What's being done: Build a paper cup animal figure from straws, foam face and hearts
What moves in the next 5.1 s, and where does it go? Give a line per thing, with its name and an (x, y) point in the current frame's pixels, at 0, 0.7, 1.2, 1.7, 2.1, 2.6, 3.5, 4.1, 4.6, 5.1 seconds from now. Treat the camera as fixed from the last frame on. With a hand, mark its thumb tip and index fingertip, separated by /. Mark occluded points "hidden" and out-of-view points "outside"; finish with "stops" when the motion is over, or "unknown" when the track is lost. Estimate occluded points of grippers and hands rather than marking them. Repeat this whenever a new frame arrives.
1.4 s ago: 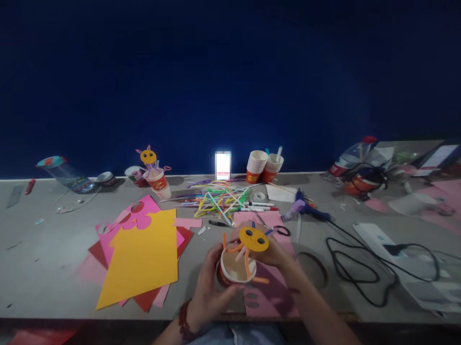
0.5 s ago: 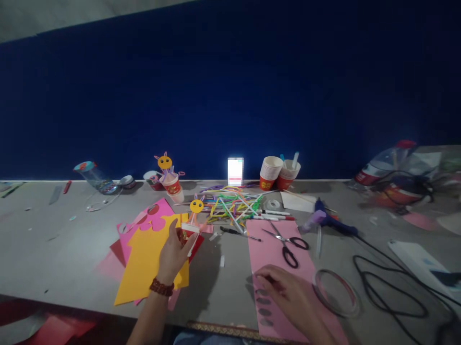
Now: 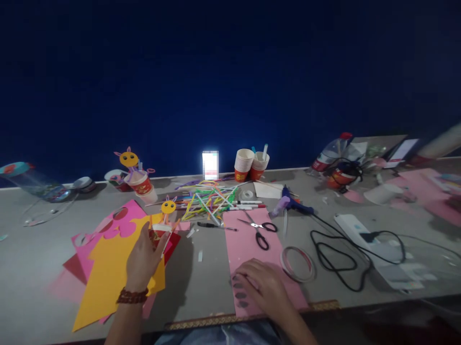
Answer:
red paper cup figure with small yellow foam face and orange straws: (161, 235) (150, 239) stops
pink paper strip: (180, 226) (180, 226) (180, 226) hidden hidden hidden (226, 268) (220, 258) (216, 254) (216, 252)
left hand: (164, 233)/(149, 222) (192, 255)/(195, 239) (243, 319)/(250, 283) (182, 232)/(189, 225) (184, 228)/(189, 228) (189, 221)/(192, 223) (224, 275)/(224, 272) (209, 255)/(208, 247) (228, 260)/(228, 263) (225, 257)/(227, 264)
right hand: (242, 273)/(238, 277) (279, 271)/(271, 262) (289, 268)/(286, 254) (264, 260)/(258, 248) (263, 265)/(258, 254) (263, 265)/(256, 256) (231, 256)/(231, 263) (234, 256)/(242, 262) (232, 257)/(236, 267) (234, 257)/(237, 268)

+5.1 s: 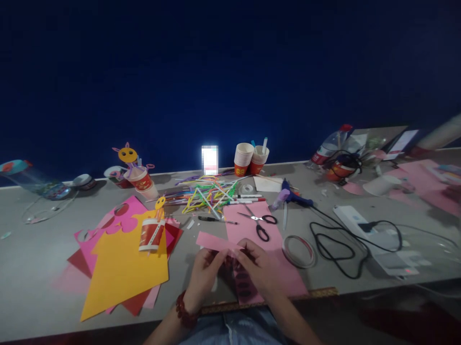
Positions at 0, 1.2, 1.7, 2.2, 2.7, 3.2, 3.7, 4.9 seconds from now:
pink paper strip: (217, 243) (205, 238) (205, 238) (204, 239) (203, 238) (202, 236) (201, 233) (204, 228)
black-handled scissors: (258, 219) (271, 219) (236, 261) stops
left hand: (226, 248)/(228, 255) (219, 241)/(221, 250) (218, 241)/(222, 246) (219, 242)/(225, 246) (217, 241)/(222, 243) (213, 241)/(217, 243) (211, 239)/(214, 242) (209, 238)/(210, 245)
right hand: (235, 248)/(238, 258) (272, 223)/(273, 223) (239, 277)/(242, 275) (237, 274)/(240, 272) (234, 271)/(239, 271) (235, 271)/(242, 271) (234, 273)/(245, 271) (233, 277)/(247, 275)

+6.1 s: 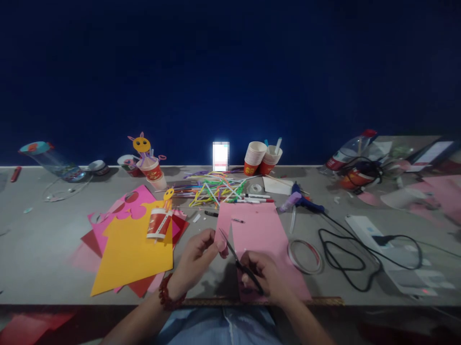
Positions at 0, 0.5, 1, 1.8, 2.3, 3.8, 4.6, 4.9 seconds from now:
pink paper strip: (225, 222) (230, 222) (234, 225) (236, 226) (242, 231) hidden (194, 223) (194, 223)
black-handled scissors: (238, 262) (240, 262) (241, 262) (239, 259) (238, 260) hidden (242, 226) (243, 228)
small pink paper cutout: hidden hidden hidden hidden hidden (216, 230) (230, 238) (220, 228)
left hand: (224, 241)/(223, 252) (223, 239)/(221, 250) (221, 238)/(219, 247) (221, 236)/(220, 239) (224, 237)/(220, 246) (217, 229)/(211, 236) (232, 239)/(228, 246) (223, 229)/(219, 238)

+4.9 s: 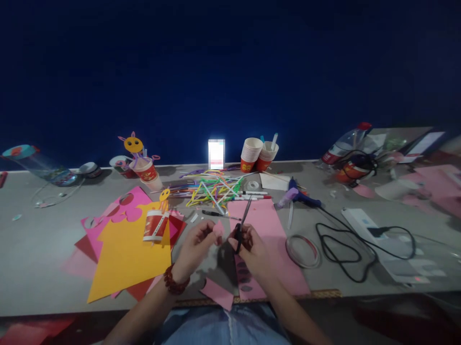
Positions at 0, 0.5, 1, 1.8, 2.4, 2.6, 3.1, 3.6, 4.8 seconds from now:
black-handled scissors: (241, 227) (257, 230) (245, 231) (236, 254) (235, 253) (234, 252) (237, 255) (238, 254) (246, 231)
small pink paper cutout: (218, 228) (208, 234) (224, 244) (222, 233) (222, 237) (222, 237) (221, 237) (220, 238) (224, 240)
left hand: (221, 229)/(217, 238) (215, 240)/(210, 248) (227, 246)/(223, 254) (223, 231)/(221, 240) (225, 233)/(224, 244) (225, 233)/(224, 243) (224, 233)/(223, 244) (224, 236)/(221, 245) (226, 238)/(227, 247)
right hand: (230, 241)/(236, 235) (248, 240)/(251, 239) (228, 247)/(239, 238) (233, 268)/(239, 264) (228, 270)/(242, 265) (229, 270)/(242, 264) (231, 270)/(245, 264) (231, 271)/(249, 263) (225, 241)/(237, 234)

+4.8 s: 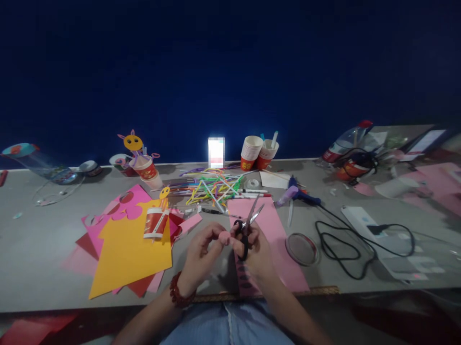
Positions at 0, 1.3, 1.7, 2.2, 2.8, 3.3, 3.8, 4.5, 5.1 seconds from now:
black-handled scissors: (246, 228) (235, 252) (234, 252) (246, 238) (245, 227) (237, 243) (237, 251) (241, 247) (241, 245)
left hand: (225, 235)/(226, 244) (223, 232)/(224, 238) (222, 231)/(224, 237) (222, 230)/(224, 237) (225, 232)/(226, 237) (225, 230)/(223, 236) (226, 231)/(223, 237) (224, 230)/(222, 236) (219, 228)/(217, 231)
right hand: (224, 238)/(236, 232) (228, 268)/(240, 262) (228, 268)/(239, 262) (228, 250)/(237, 244) (224, 239)/(236, 234) (229, 260)/(239, 253) (232, 269)/(242, 263) (232, 259)/(244, 259) (254, 251)/(253, 246)

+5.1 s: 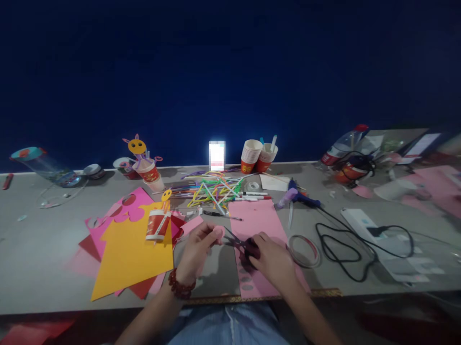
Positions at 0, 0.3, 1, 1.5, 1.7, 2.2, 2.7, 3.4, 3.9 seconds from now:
small pink paper cutout: (219, 232) (222, 234) (223, 237) (228, 239) (237, 236) (238, 236) (246, 228) hidden hidden
left hand: (221, 228)/(219, 232) (221, 232)/(221, 231) (219, 235)/(221, 235) (225, 238)/(226, 237) (224, 237)/(224, 239) (230, 234)/(231, 238) (240, 233)/(243, 229) (241, 237)/(241, 231) (232, 219)/(235, 218)
right hand: (255, 253)/(254, 248) (256, 253)/(254, 246) (254, 249)/(256, 246) (230, 238)/(234, 245) (239, 235)/(243, 244) (241, 240)/(246, 248) (251, 230)/(254, 235) (248, 201)/(246, 201) (250, 198)/(248, 198)

